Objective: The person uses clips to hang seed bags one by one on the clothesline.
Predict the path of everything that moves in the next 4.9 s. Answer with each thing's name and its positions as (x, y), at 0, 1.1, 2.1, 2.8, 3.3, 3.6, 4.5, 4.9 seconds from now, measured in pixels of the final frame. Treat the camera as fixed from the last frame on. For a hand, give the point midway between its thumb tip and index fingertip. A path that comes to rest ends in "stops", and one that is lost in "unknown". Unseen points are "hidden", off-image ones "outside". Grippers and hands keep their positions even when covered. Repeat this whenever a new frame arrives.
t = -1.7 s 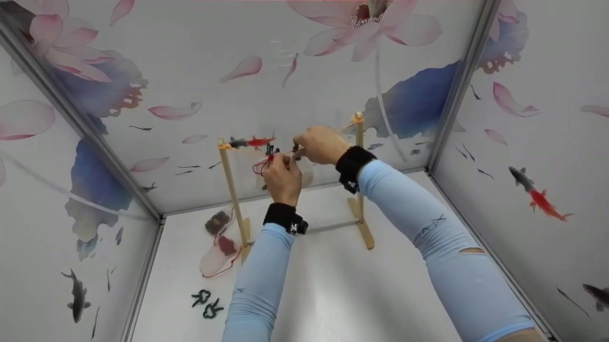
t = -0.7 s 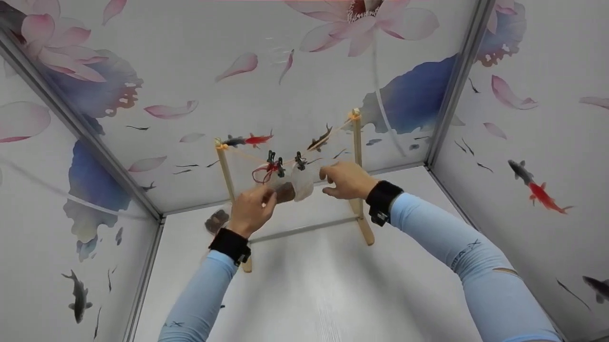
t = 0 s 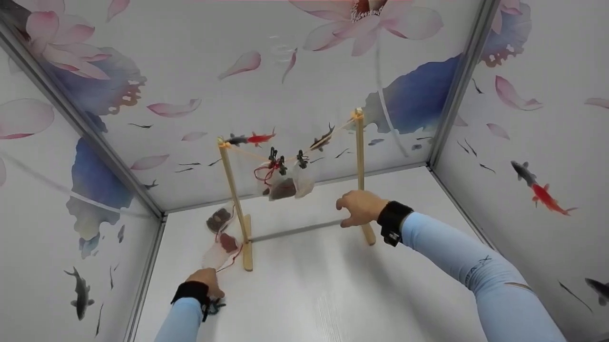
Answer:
black plastic clip: hidden hidden (238, 263) (298, 231) (317, 233) (324, 240) (330, 241) (327, 204)
mesh bag of red seeds: (223, 251) (223, 251) (223, 251) (223, 251) (223, 251) (225, 246) (228, 238) (288, 225)
right hand: (344, 218) (347, 232) (335, 239) (309, 234) (328, 240) (336, 245) (341, 245) (342, 208)

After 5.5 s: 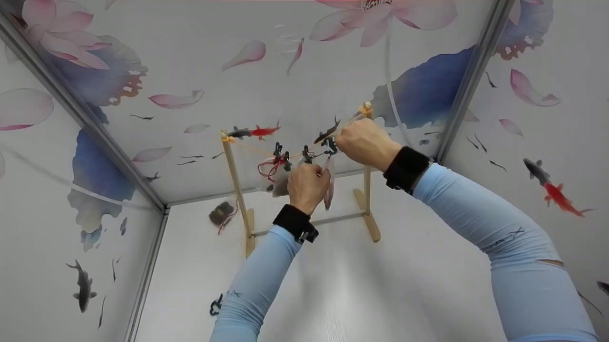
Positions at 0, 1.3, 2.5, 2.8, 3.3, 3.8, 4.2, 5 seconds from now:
black plastic clip: (330, 145) (316, 147) (315, 142) (318, 145) (316, 152) stops
black plastic clip: (216, 306) (216, 306) (216, 306) (216, 306) (216, 306) (216, 306) (216, 306) (229, 298)
mesh bag of red seeds: (328, 185) (323, 164) (323, 159) (323, 163) (317, 174) stops
left hand: (329, 177) (319, 154) (318, 152) (324, 156) (293, 205) unknown
right hand: (352, 145) (330, 139) (330, 140) (325, 145) (348, 170) (368, 197) (364, 211) (371, 231)

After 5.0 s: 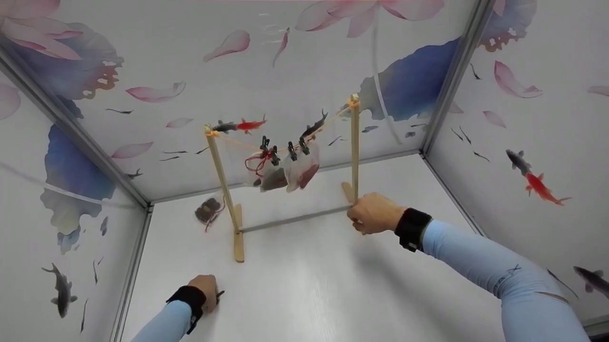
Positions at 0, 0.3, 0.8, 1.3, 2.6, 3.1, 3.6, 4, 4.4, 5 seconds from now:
black plastic clip: (218, 296) (242, 281) (299, 229) (300, 229) (354, 248) (356, 255) (349, 257) (346, 257) (341, 253) (337, 182)
mesh bag of brown seeds: (207, 210) (207, 210) (207, 210) (207, 210) (207, 210) (210, 210) (222, 236) (226, 253) (236, 225) (292, 206)
left hand: (217, 302) (247, 287) (305, 238) (305, 227) (227, 229) (233, 228) (228, 234) (233, 239) (242, 218) (297, 195)
right hand: (360, 224) (352, 232) (302, 232) (307, 230) (363, 250) (364, 256) (357, 258) (356, 257) (353, 253) (350, 185)

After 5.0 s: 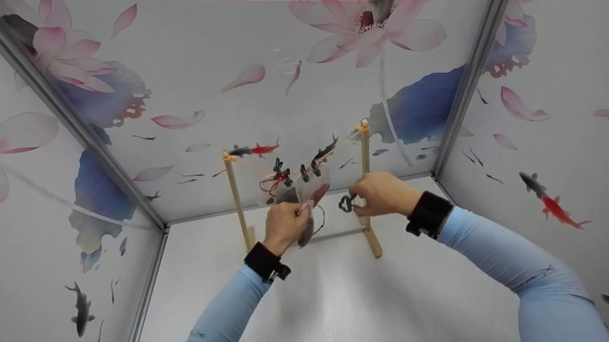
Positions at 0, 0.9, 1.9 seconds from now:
black plastic clip: (348, 203) (336, 146) hidden
mesh bag of brown seeds: (305, 226) (333, 179) hidden
left hand: (309, 216) (333, 172) unknown
right hand: (361, 207) (359, 145) unknown

